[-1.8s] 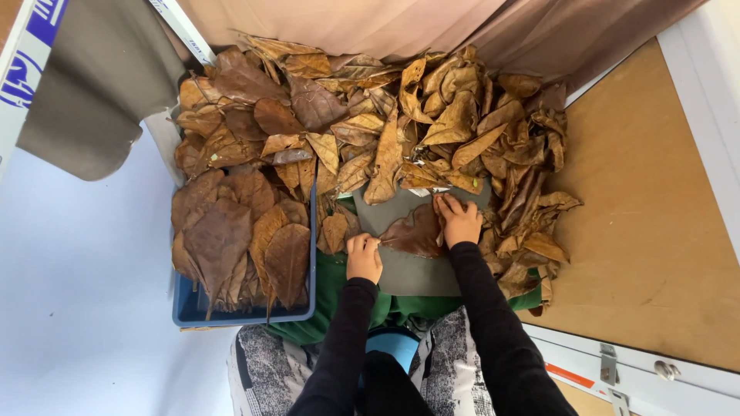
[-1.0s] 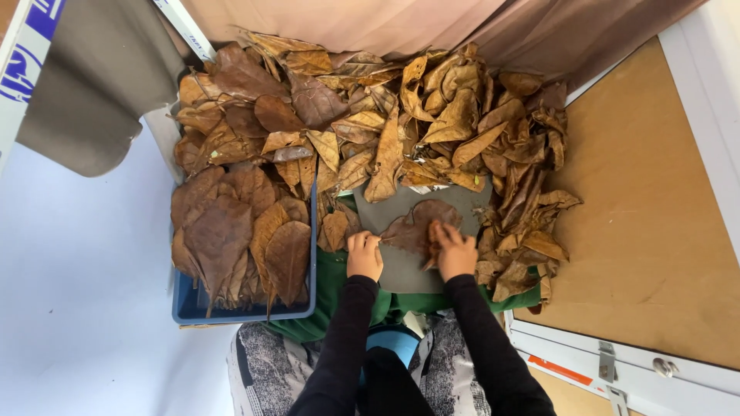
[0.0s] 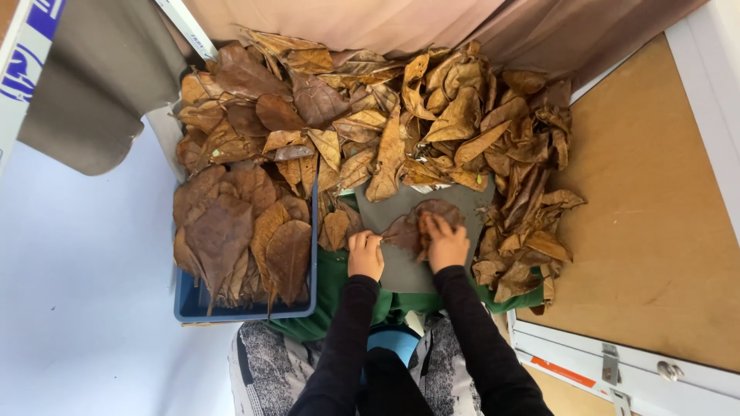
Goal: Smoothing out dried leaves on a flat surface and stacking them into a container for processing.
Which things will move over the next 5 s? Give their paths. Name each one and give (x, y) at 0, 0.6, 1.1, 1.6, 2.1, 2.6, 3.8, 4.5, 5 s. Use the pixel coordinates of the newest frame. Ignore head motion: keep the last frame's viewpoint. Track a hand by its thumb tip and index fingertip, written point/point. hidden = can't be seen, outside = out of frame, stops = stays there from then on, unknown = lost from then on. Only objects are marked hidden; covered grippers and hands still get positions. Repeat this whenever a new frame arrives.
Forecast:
large brown oval leaf: (420, 228) (429, 226) (421, 227) (428, 223) (429, 223) (445, 199) (416, 224) (421, 223) (431, 221)
crumpled orange-brown wad: (425, 233) (387, 240) (443, 215) (389, 249) (470, 230) (526, 236) (430, 210) (451, 207) (387, 232)
left hand: (377, 244)/(380, 242) (375, 244)/(375, 242) (378, 244)/(380, 242) (376, 245)/(377, 240) (382, 238)/(381, 237) (395, 222)/(394, 225) (385, 237)/(376, 240) stops
right hand: (436, 240)/(428, 217) (399, 246)/(387, 226) (455, 217)/(446, 196) (401, 255)/(389, 239) (479, 241)/(478, 217) (536, 255)/(537, 224) (441, 211)/(438, 187) (460, 215)/(455, 193) (401, 240)/(387, 220)

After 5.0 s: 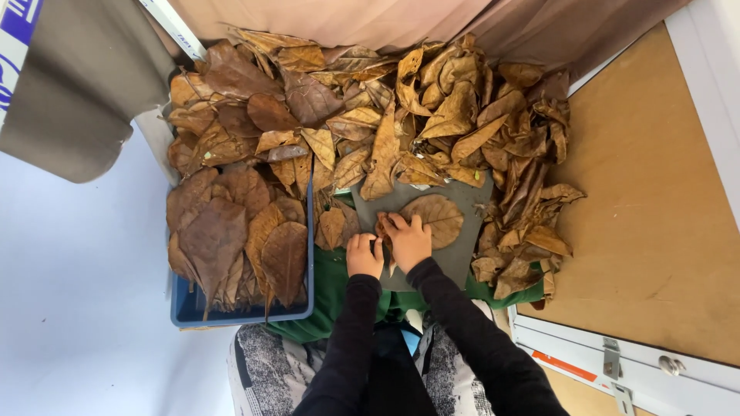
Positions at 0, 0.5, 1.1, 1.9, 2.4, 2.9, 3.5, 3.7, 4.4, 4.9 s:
large brown oval leaf: (430, 221) (422, 223) (422, 222) (306, 208) (217, 225) stops
crumpled orange-brown wad: (385, 233) (457, 208) (415, 228) (466, 245) (461, 245) (461, 245) (477, 246) (420, 246) (438, 219) (405, 238)
small golden-brown leaf: hidden hidden (402, 178) (402, 178) (402, 178) (403, 180) (426, 227) (434, 229) (423, 239) (433, 229)
left hand: (381, 237)/(374, 240) (383, 238)/(374, 241) (382, 237)/(374, 239) (253, 239)/(249, 249) (362, 245)/(354, 239) (424, 201)/(426, 201) (411, 266)/(410, 265) (406, 268)/(405, 266) (396, 261)/(401, 255) (399, 258)/(403, 254)
right hand: (400, 241)/(385, 221) (466, 215)/(462, 195) (427, 234)/(418, 209) (477, 251)/(480, 229) (472, 250)/(475, 229) (472, 250)/(473, 230) (485, 252)/(494, 232) (435, 254)/(425, 231) (450, 226)/(441, 207) (418, 239)/(404, 224)

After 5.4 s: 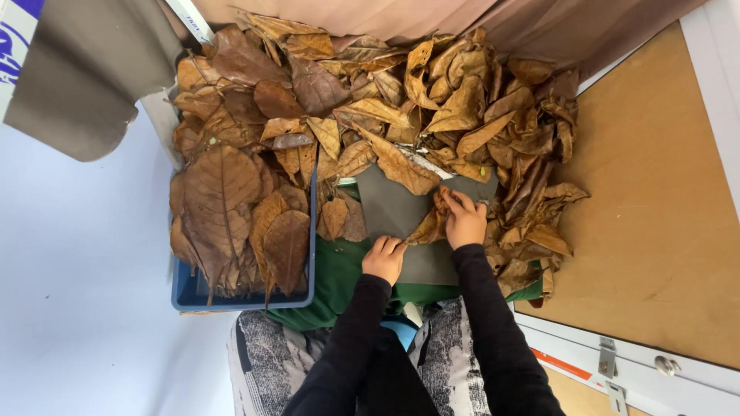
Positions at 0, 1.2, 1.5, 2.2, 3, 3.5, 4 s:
crumpled orange-brown wad: (442, 206) (448, 216) (418, 226) (471, 207) (458, 220) (488, 232) (399, 236)
small golden-brown leaf: (428, 229) (426, 222) (435, 216) (432, 218) (431, 219) (432, 213) (428, 219)
left hand: (402, 247)/(406, 245) (396, 246)/(403, 244) (397, 247)/(402, 245) (397, 247)/(404, 244) (405, 246)/(401, 243) (407, 227)/(403, 227) (394, 241)/(387, 237)
right hand: (455, 213)/(445, 193) (462, 217)/(452, 200) (430, 234)/(416, 221) (489, 207)/(476, 188) (472, 225)/(464, 205) (507, 238)/(506, 211) (412, 240)/(399, 222)

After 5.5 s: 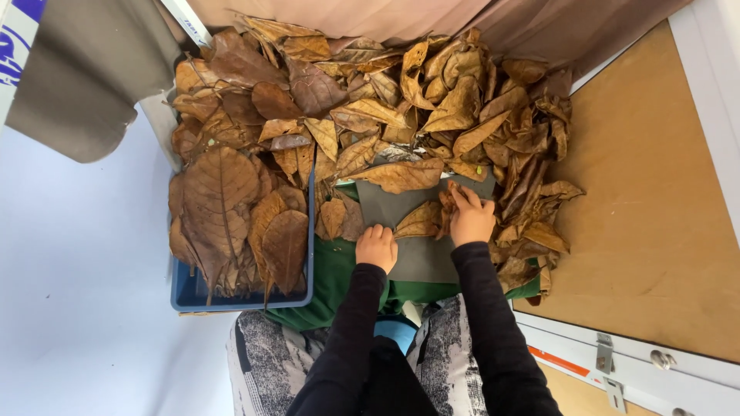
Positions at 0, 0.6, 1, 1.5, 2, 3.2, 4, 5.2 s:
crumpled orange-brown wad: (447, 208) (439, 228) (439, 228) (440, 228) (441, 225) (481, 236) (443, 215) (433, 212)
small golden-brown leaf: (421, 221) (417, 222) (329, 185) (273, 221) stops
reddish-brown teardrop leaf: (240, 61) (240, 61) (240, 61) (240, 61) (247, 59) (426, 231) (420, 231) (417, 230)
left hand: (393, 238)/(387, 241) (393, 240)/(387, 242) (309, 230)/(314, 231) (227, 220)/(218, 225) (246, 80)/(238, 73) (406, 242)/(403, 228) (394, 254)/(392, 254) (391, 253)/(390, 253)
right hand: (460, 212)/(455, 191) (448, 231)/(449, 210) (446, 231)/(449, 212) (448, 231)/(451, 212) (449, 229)/(452, 210) (492, 240)/(504, 225) (453, 222)/(443, 203) (444, 216)/(434, 196)

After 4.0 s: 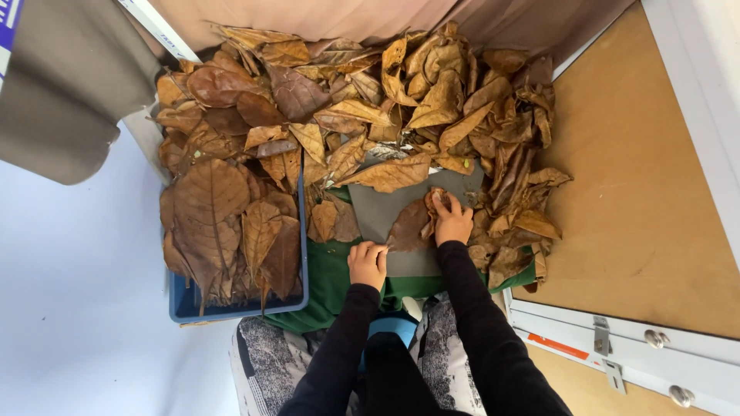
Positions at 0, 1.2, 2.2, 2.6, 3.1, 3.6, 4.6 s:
crumpled orange-brown wad: (434, 208) (423, 205) (402, 222) (412, 218) (468, 218) (455, 229) (451, 228)
reddish-brown teardrop leaf: (412, 225) (408, 224) (418, 217) (405, 227) (417, 227) (405, 233) (396, 215)
left hand: (387, 250)/(385, 249) (384, 249)/(383, 249) (384, 250)/(383, 250) (384, 250)/(383, 251) (384, 250)/(383, 251) (367, 254)/(365, 254) (362, 232)/(349, 227)
right hand: (444, 214)/(433, 196) (435, 208)/(423, 189) (415, 222)/(404, 209) (424, 218)/(414, 203) (467, 217)/(473, 212) (458, 229)/(465, 221) (461, 228)/(466, 214)

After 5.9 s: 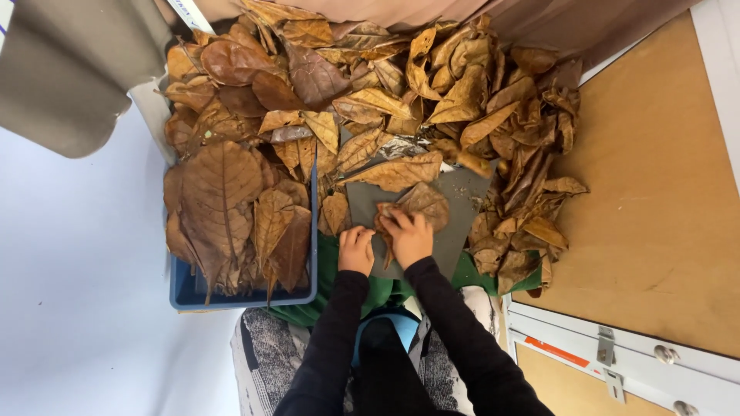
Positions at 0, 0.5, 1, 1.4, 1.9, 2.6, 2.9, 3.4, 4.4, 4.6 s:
crumpled orange-brown wad: (386, 225) (475, 198) (401, 218) (457, 204) (402, 212) (378, 237) (466, 218) (373, 223) (393, 188) (364, 205)
right hand: (393, 227)/(382, 219) (483, 198)/(482, 182) (412, 214)/(399, 203) (470, 201)/(466, 183) (413, 206)/(401, 193) (386, 235)/(375, 224) (475, 223)/(468, 208) (387, 224)/(375, 214) (405, 184)/(397, 168) (380, 203)/(363, 193)

